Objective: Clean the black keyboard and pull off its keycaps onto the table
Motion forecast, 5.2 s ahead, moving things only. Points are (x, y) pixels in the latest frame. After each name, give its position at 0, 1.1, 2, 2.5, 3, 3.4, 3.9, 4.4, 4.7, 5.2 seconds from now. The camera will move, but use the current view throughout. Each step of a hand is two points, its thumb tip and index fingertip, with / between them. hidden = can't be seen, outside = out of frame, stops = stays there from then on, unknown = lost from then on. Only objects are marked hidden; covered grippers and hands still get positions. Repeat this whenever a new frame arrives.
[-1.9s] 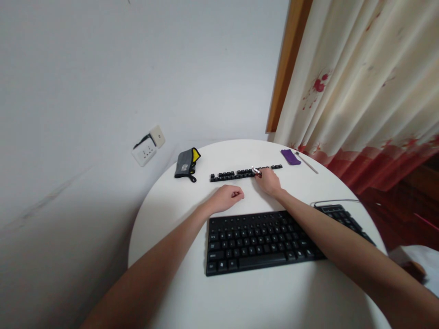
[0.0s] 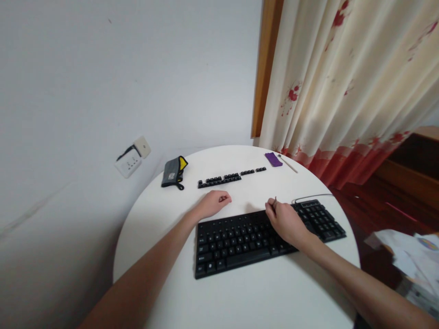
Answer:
wire keycap puller: (274, 207) (255, 191) (257, 191) (249, 194) (259, 182) (251, 175) (249, 173) (248, 174) (248, 174) (276, 152)
black keycap: hidden (241, 197) (242, 197) (242, 193) (250, 185) (246, 181) (243, 178) stops
left hand: (231, 200)/(230, 204) (242, 202)/(242, 197) (241, 201)/(243, 199) (240, 198)/(241, 194) (235, 193)/(236, 199) (234, 196)/(233, 205) (235, 199)/(234, 208) stops
right hand: (267, 205)/(268, 214) (246, 188)/(246, 195) (249, 188)/(245, 197) (245, 198)/(240, 195) (251, 189)/(250, 186) (249, 184)/(247, 181) (247, 181)/(247, 180) (246, 180)/(246, 179) (246, 181)/(245, 180) (270, 152)/(263, 162)

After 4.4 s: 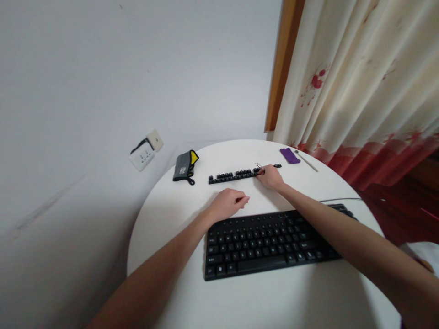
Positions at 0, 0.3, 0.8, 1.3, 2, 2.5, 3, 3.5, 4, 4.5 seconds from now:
wire keycap puller: (261, 170) (261, 170) (296, 147) (316, 203) (301, 205) (306, 205) (282, 184) (274, 195) stops
black keycap: hidden hidden hidden (298, 223) (298, 223) (292, 223) (265, 195) (257, 198) stops
left hand: (248, 199)/(245, 208) (248, 198)/(245, 208) (248, 200)/(245, 209) (249, 200)/(243, 210) (249, 201)/(244, 210) (250, 202)/(245, 210) (258, 202)/(259, 189) (258, 203)/(260, 199) stops
right hand: (258, 177)/(258, 176) (258, 177)/(258, 176) (289, 146)/(280, 159) (305, 194)/(304, 207) (293, 203)/(294, 215) (297, 198)/(294, 213) (274, 179)/(270, 189) (265, 188)/(259, 198) stops

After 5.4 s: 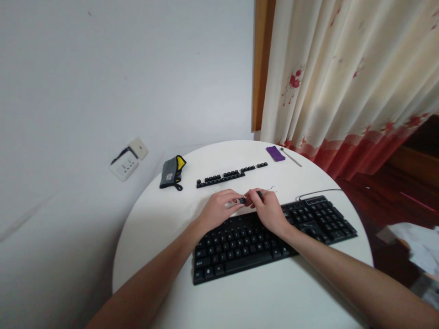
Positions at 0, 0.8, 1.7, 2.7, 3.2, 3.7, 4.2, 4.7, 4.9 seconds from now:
wire keycap puller: (259, 195) (259, 195) (262, 173) (253, 167) (251, 167) (271, 151) (303, 193) (302, 204) (302, 204)
black keycap: (242, 200) (241, 198) (252, 180) (248, 172) stops
left hand: (243, 205)/(246, 201) (241, 203)/(243, 197) (224, 185)/(229, 185) (221, 184)/(227, 187) (222, 184)/(228, 188) (223, 185)/(229, 188) (235, 197)/(237, 204) (243, 215)/(242, 217) (244, 216)/(244, 218)
right hand: (249, 189)/(244, 199) (252, 190)/(249, 200) (253, 184)/(254, 182) (250, 177)/(250, 175) (250, 177)/(250, 175) (263, 151)/(261, 160) (303, 176)/(294, 193) (294, 193)/(293, 206) (293, 194)/(293, 207)

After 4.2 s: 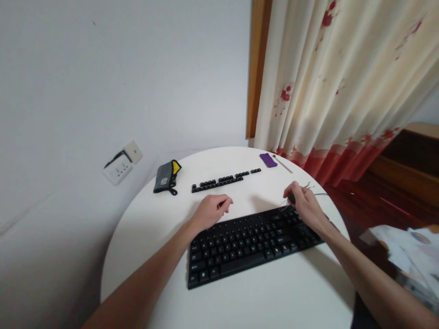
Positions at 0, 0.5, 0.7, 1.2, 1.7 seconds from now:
wire keycap puller: (293, 197) (292, 207) (292, 208) (284, 208) (288, 205)
left hand: (230, 201)/(232, 208) (237, 219)/(237, 221) stops
right hand: (293, 181)/(285, 197) (285, 197)/(285, 210) (284, 199)/(285, 211) (273, 202)/(280, 217) (276, 199)/(276, 214)

